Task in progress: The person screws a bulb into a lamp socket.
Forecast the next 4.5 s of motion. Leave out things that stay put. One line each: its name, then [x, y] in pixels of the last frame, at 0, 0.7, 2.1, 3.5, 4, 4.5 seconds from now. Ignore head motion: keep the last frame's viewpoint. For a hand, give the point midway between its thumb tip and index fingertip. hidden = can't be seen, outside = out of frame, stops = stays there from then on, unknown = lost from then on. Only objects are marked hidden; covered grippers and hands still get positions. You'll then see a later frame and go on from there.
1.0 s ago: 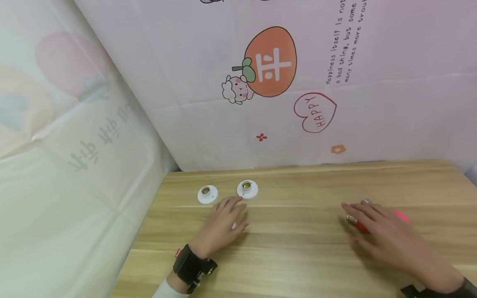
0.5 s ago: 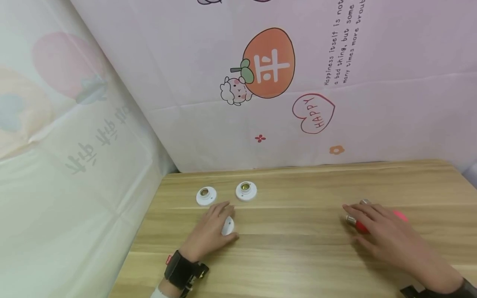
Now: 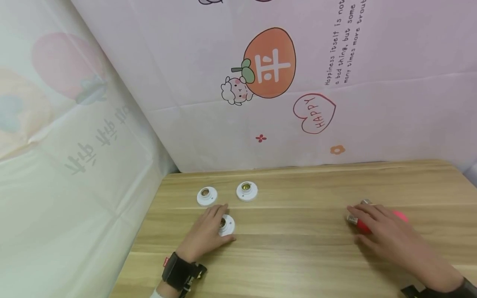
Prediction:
white lamp socket: [225, 225] [225, 226] [227, 223] [234, 222] [237, 222] [246, 220]
red light bulb: [360, 224] [358, 224] [356, 221] [353, 220] stops
left hand: [236, 220] [236, 226] [237, 222] [245, 220] [246, 221] [258, 224]

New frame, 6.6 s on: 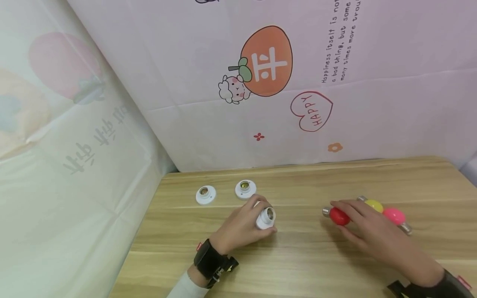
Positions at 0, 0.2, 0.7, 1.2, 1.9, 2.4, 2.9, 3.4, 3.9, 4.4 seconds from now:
white lamp socket: [266, 218] [268, 217] [273, 216] [277, 216] [281, 219] [283, 220] stops
red light bulb: [337, 215] [334, 214] [326, 212] [319, 209] [313, 212] [309, 216] [305, 219] [303, 222] stops
left hand: [279, 221] [280, 220] [285, 219] [290, 220] [295, 222] stops
right hand: [339, 216] [336, 216] [330, 213] [321, 210] [316, 213] [311, 217] [307, 220] [305, 223] stops

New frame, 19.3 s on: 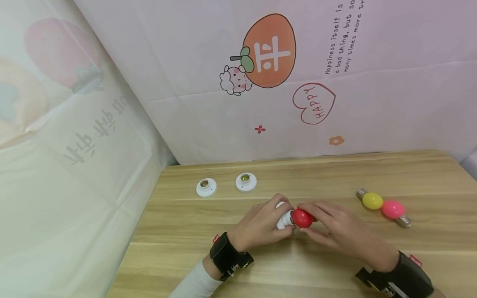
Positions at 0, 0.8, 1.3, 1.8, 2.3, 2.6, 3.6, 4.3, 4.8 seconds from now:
white lamp socket: [284, 218] [283, 216] [283, 217] [284, 218] [284, 218] [284, 217] [284, 215] [289, 216] [296, 215]
red light bulb: [301, 218] [300, 216] [300, 217] [302, 218] [302, 219] [302, 219] [301, 216] [303, 214] [309, 209]
left hand: [297, 221] [295, 219] [296, 220] [298, 221] [300, 220] [299, 220] [299, 216] [304, 216] [302, 211]
right hand: [304, 221] [303, 225] [304, 227] [304, 227] [304, 227] [304, 225] [303, 220] [306, 217] [310, 210]

